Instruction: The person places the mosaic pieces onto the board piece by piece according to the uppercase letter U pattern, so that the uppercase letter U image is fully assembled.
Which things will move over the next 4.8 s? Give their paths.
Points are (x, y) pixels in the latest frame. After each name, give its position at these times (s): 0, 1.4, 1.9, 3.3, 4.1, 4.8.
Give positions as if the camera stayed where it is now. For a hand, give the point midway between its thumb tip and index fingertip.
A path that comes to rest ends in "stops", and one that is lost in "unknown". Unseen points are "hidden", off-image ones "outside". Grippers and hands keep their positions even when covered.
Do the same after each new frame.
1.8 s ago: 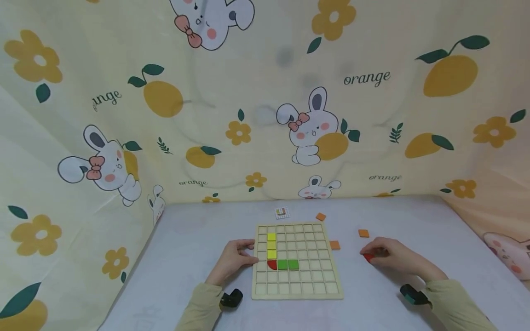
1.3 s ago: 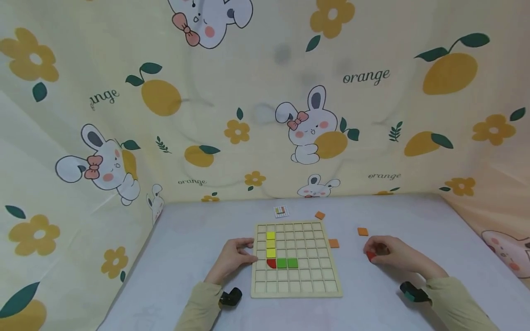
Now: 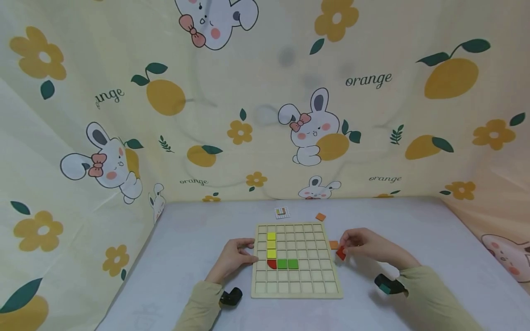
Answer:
red quarter-circle tile: (341, 253) (304, 262) stops
right hand: (346, 249) (309, 257) (309, 260) (315, 256) (342, 245) (336, 240)

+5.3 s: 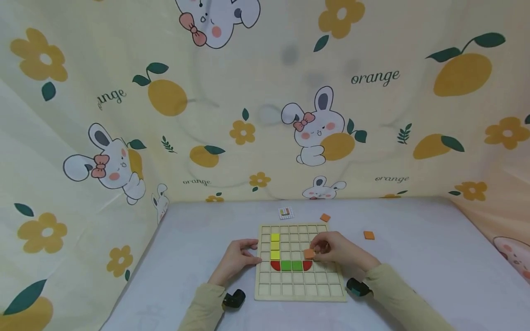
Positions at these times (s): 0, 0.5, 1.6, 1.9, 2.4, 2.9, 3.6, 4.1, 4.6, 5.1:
orange square tile: (369, 235) (369, 235) (369, 235) (369, 235) (369, 235) (369, 235) (369, 236) (340, 233) (312, 243) (306, 246)
right hand: (317, 253) (315, 254) (340, 239) (361, 236) (374, 235) (373, 236) (372, 236) (345, 233) (317, 242) (311, 245)

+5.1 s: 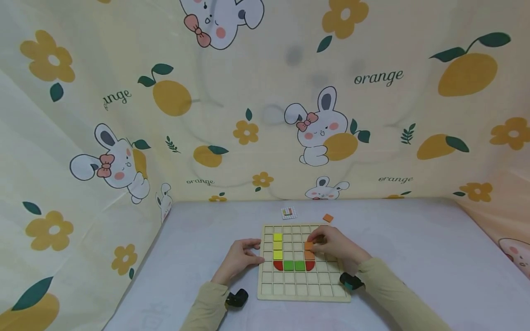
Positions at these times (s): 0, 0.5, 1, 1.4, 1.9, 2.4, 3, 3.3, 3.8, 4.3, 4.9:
orange square tile: (328, 218) (328, 218) (328, 218) (328, 218) (329, 219) (328, 219) (338, 222) (333, 221) (312, 233) (308, 237) hidden
right hand: (313, 245) (314, 243) (315, 243) (324, 226) (337, 216) (333, 217) (343, 221) (337, 221) (317, 232) (312, 236) unknown

